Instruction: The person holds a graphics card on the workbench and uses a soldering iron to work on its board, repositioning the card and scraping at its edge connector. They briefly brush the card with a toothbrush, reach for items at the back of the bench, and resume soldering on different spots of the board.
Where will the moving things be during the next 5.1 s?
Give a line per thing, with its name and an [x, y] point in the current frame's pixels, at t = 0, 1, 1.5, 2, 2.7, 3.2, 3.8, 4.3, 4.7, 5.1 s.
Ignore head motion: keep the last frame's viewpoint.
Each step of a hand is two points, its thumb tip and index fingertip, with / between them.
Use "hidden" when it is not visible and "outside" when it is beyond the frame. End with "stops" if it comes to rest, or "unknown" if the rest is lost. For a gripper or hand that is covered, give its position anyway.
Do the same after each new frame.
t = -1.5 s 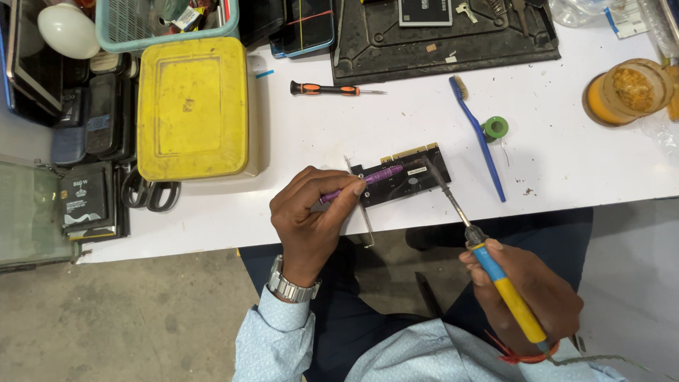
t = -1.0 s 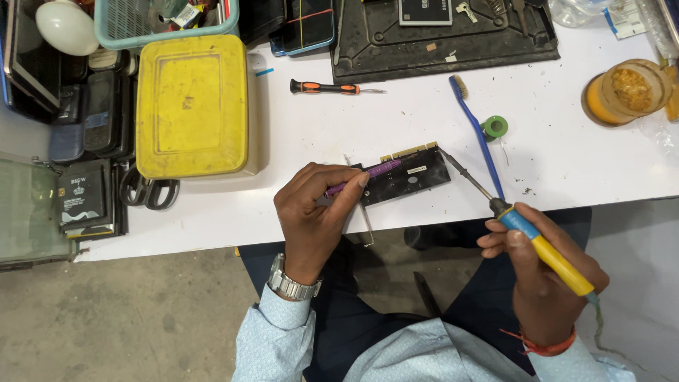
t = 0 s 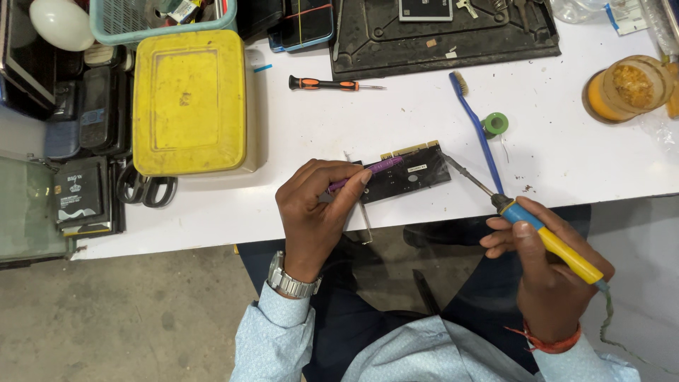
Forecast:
yellow and blue soldering iron: [526, 222] [501, 225] [500, 227] [505, 231] [499, 224] [497, 217] [515, 213] [528, 211] [517, 214] [513, 215]
left hand: [368, 173]/[357, 171] [367, 163]/[364, 159] stops
right hand: [525, 219]/[521, 197] [485, 225]/[495, 199] [483, 226]/[493, 202] [493, 227]/[495, 206] [483, 227]/[496, 200] [483, 222]/[497, 196] [504, 211]/[506, 188] [523, 207]/[523, 190] [507, 212]/[512, 193] [499, 215]/[507, 193]

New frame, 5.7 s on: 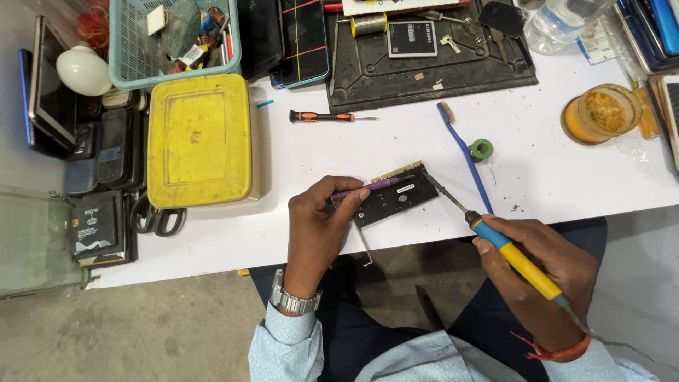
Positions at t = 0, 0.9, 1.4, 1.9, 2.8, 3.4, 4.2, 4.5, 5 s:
yellow and blue soldering iron: [496, 240] [466, 228] [472, 237] [479, 247] [505, 230] [513, 243] [500, 245] [503, 243] [492, 242]
purple precision screwdriver: [370, 187] [372, 192] [375, 187] [376, 191] [371, 187] [384, 183] stops
left hand: [366, 192]/[360, 184] [366, 196]/[361, 191] [372, 199]/[367, 188] [371, 200]/[366, 193] [369, 195]/[361, 190] [379, 193]/[376, 183] stops
right hand: [481, 241]/[489, 216] [426, 233]/[427, 205] unknown

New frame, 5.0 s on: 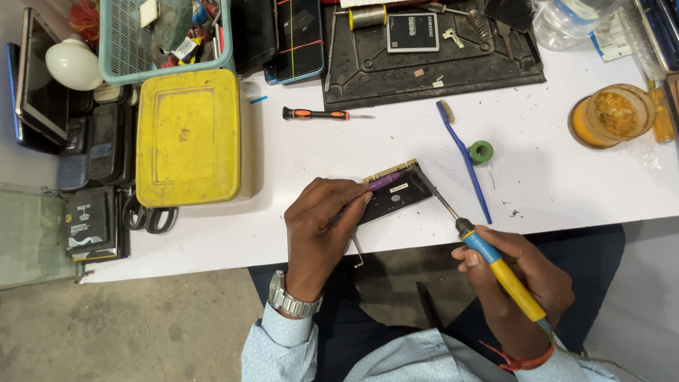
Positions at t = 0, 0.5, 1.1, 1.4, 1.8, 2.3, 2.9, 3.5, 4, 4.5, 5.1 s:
yellow and blue soldering iron: [486, 250] [487, 247] [469, 254] [475, 253] [476, 253] [473, 262] [472, 258] [474, 254] [487, 238] [482, 240] [482, 242]
purple precision screwdriver: [373, 185] [370, 183] [371, 185] [370, 185] [361, 184] [364, 188] [364, 188] [360, 186] [358, 184] [357, 180] [334, 138]
left hand: [368, 196]/[365, 186] [362, 194]/[363, 185] [362, 197]/[364, 189] [361, 195]/[362, 188] [358, 190]/[352, 183] [363, 193]/[354, 186] [358, 189]/[349, 192] [355, 183]/[347, 188] [352, 182]/[344, 186] [348, 183]/[341, 183] [325, 148]/[321, 137]
right hand: [474, 248]/[479, 226] [477, 245]/[481, 223] [457, 254]/[466, 231] [462, 256]/[471, 232] [462, 254]/[469, 232] [461, 264]/[469, 239] [461, 263]/[468, 236] [461, 255]/[471, 234] [479, 232]/[484, 216] [474, 234]/[481, 218] [469, 238]/[475, 220]

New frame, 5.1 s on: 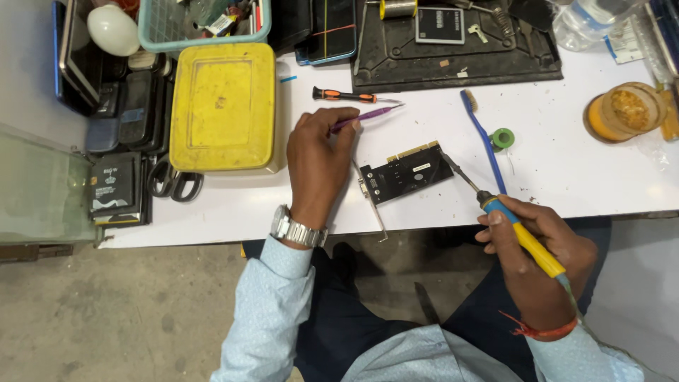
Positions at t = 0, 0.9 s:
purple precision screwdriver: [365, 116] [381, 71]
left hand: [357, 124]/[354, 113] [424, 135]/[401, 141]

